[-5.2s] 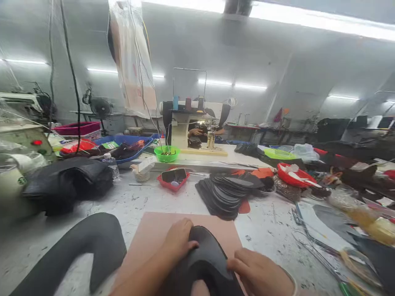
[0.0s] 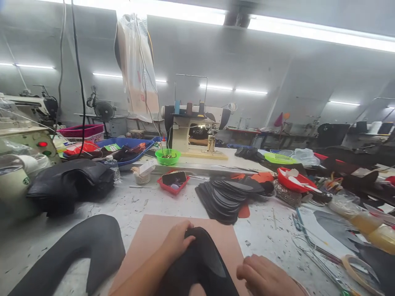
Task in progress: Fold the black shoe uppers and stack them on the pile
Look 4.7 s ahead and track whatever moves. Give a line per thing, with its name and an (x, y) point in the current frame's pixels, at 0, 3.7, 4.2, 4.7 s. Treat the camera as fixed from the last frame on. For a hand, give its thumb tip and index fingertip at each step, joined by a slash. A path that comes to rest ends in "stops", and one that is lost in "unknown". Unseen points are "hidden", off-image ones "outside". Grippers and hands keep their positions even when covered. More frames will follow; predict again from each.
black shoe upper: (199, 257) (82, 245) hidden hidden
black shoe upper: hidden (156, 284) (88, 248) (91, 239)
left hand: (195, 240)/(196, 233) (148, 256)/(149, 264) (95, 214)/(92, 218) (199, 256)/(194, 239)

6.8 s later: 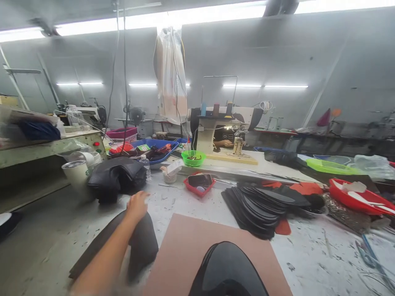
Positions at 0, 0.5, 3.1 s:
black shoe upper: (137, 233) (135, 223) hidden
black shoe upper: (228, 270) (228, 262) (135, 224)
left hand: (151, 203)/(154, 197) (222, 250)/(221, 237) (231, 263)/(225, 241)

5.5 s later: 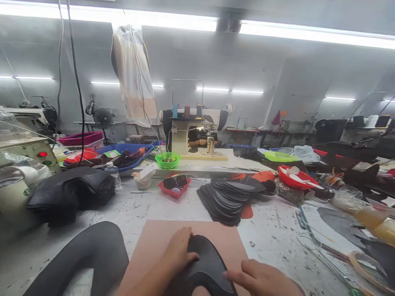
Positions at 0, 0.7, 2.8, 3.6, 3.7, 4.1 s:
black shoe upper: (204, 263) (197, 275) (98, 244) stops
black shoe upper: hidden hidden (203, 265) (201, 260) (201, 262) (209, 276)
left hand: (199, 257)/(196, 236) (207, 253)/(204, 247) (196, 251)/(198, 238) (192, 249)/(192, 225) (196, 244)/(200, 235) (213, 259)/(221, 270)

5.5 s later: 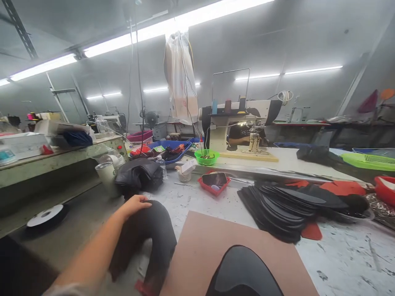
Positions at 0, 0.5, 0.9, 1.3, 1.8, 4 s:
black shoe upper: (151, 222) (156, 214) (156, 214) (156, 214) (156, 214) hidden
black shoe upper: (243, 273) (243, 273) (255, 266) (261, 273) (258, 278) (152, 218)
left hand: (155, 207)/(150, 207) (203, 221)/(203, 212) (244, 264)/(241, 234) (260, 248)/(270, 246) (267, 256)/(266, 259) (256, 248)/(262, 250)

